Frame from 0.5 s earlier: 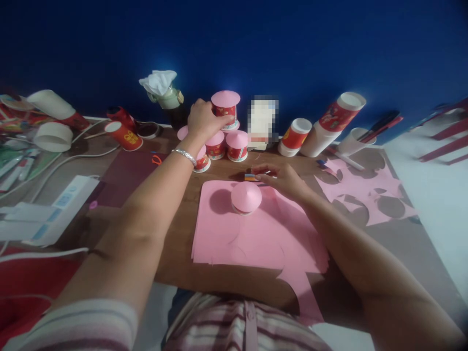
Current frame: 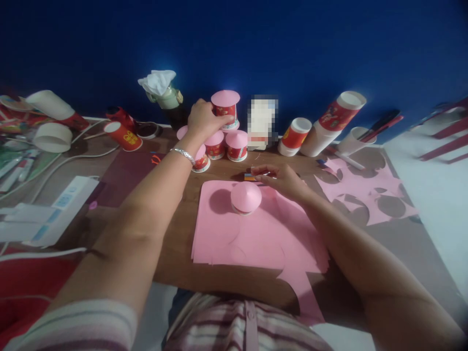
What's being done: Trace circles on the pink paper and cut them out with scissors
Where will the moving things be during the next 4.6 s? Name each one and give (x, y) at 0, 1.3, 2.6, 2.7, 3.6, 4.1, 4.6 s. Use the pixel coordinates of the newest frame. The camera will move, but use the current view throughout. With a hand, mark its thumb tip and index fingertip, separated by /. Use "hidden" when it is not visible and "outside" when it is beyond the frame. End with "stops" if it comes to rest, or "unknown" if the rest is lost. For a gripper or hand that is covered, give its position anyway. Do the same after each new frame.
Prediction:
red paper cup house with pink cone roof: (246, 199) (227, 178) (220, 160) stops
left hand: (231, 120)/(219, 114) (237, 190)/(225, 175) (222, 174)/(213, 175) (222, 174)/(214, 175) (274, 205)/(280, 205) (266, 204)/(256, 211) (246, 199)/(244, 190)
right hand: (253, 176)/(251, 173) (250, 196)/(245, 186) (245, 207)/(242, 206) (245, 207)/(242, 207) (284, 164)/(285, 168) (271, 178)/(268, 177) (271, 178)/(269, 178)

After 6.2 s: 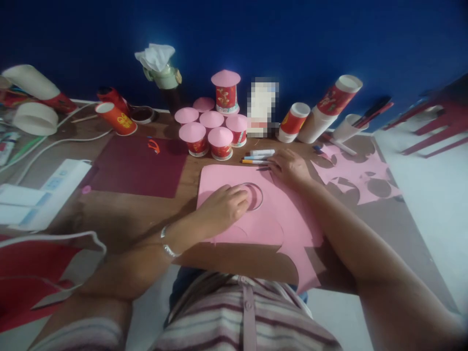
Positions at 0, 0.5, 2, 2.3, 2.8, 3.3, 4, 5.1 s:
white marker with yellow end: (257, 162) (257, 162) (267, 164) (273, 158) (304, 138) (294, 146) (292, 148) (270, 159)
left hand: (242, 207)/(239, 211) (249, 203)/(247, 208) (247, 162)/(251, 153) (252, 167)/(249, 165) (249, 161)/(250, 165) (244, 167)/(252, 165) (246, 206)/(257, 176) (266, 249)/(272, 203)
right hand: (268, 162)/(266, 162) (268, 162)/(265, 164) (274, 163)/(271, 163) (274, 159)/(272, 158) (320, 131)/(302, 137) (306, 135)/(292, 143) (301, 138)/(292, 144) (274, 156)/(272, 158)

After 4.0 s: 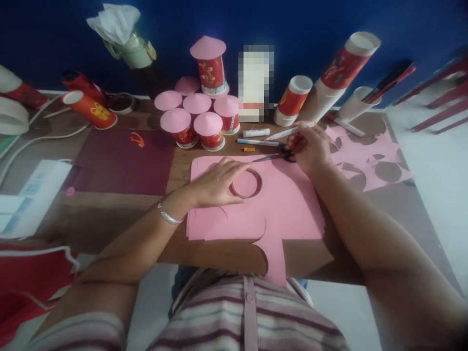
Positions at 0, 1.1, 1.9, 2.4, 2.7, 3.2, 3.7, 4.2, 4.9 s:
white marker with yellow end: (290, 132) (268, 148) (234, 164) (229, 169) (227, 168) (236, 159) (254, 156) (266, 159) (283, 176)
left hand: (242, 199)/(253, 166) (264, 243)/(270, 195) (263, 245)/(267, 193) stops
right hand: (301, 119)/(291, 127) (269, 143)/(267, 145) (223, 163)/(237, 166) (220, 165)/(228, 168) (218, 165)/(229, 169) (227, 153)/(239, 160) (251, 147)/(259, 159) (266, 151)/(268, 160) (286, 174)/(283, 183)

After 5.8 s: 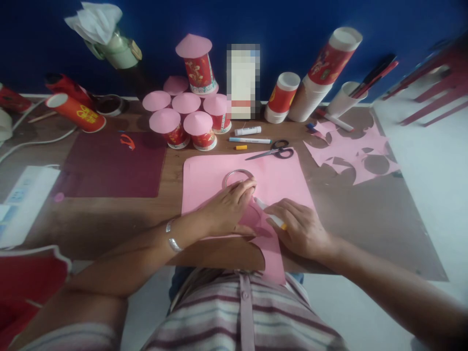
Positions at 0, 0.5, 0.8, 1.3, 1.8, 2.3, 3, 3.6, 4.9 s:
white marker with yellow end: (271, 214) (325, 171) (308, 175) (309, 174) (266, 221) (254, 228) (253, 227) (250, 226) (245, 219)
left hand: (257, 238)/(258, 189) (251, 210)/(257, 191) (249, 211)/(258, 196) (231, 193)/(251, 165) (233, 184)/(252, 170) (236, 198)/(251, 167) (237, 199)/(250, 174) stops
right hand: (272, 218)/(264, 215) (328, 175)/(320, 170) (309, 177)/(301, 173) (313, 177)/(305, 173) (265, 227)/(258, 221) (255, 236)/(248, 233) (256, 230)/(250, 230) (254, 234)/(247, 230) (249, 227)/(245, 224)

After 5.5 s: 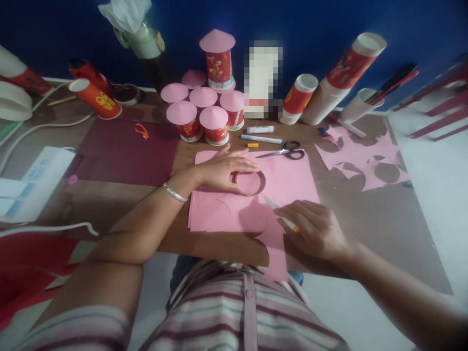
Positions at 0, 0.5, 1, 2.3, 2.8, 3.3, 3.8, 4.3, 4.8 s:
white marker with yellow end: (281, 214) (276, 224) hidden (236, 187) (239, 189) (238, 183) (253, 130) (284, 130) (281, 141)
left hand: (249, 195)/(259, 172) (245, 196)/(261, 170) (275, 243)/(283, 201) (275, 252)/(256, 232) unknown
right hand: (279, 219)/(276, 217) (276, 232)/(271, 226) unknown

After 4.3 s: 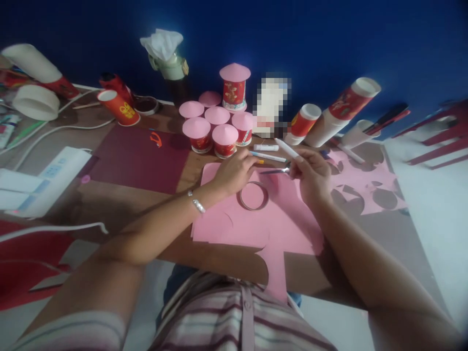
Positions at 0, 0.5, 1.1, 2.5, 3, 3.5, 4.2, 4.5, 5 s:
thin tape roll ring: (252, 196) (252, 196) (252, 196) (252, 196) (252, 196) (254, 195) (254, 195) (254, 195) (276, 174)
white marker with yellow end: (290, 151) (287, 160) (282, 162) (270, 162) (268, 160) stops
left hand: (254, 167)/(258, 165) (254, 162)/(254, 161) (251, 161)/(254, 162) (249, 157)/(250, 160) (251, 162)/(257, 163) (252, 174)/(255, 173) (248, 170)/(251, 171) (245, 168)/(249, 170) (245, 166)/(248, 166)
right hand: (296, 157)/(294, 155) (294, 161)/(294, 164) (290, 162)/(290, 164) (276, 164)/(272, 161) (276, 164)/(274, 167) (263, 193)/(262, 179) (251, 217)/(254, 176) (252, 216)/(255, 177) (269, 189)/(287, 154)

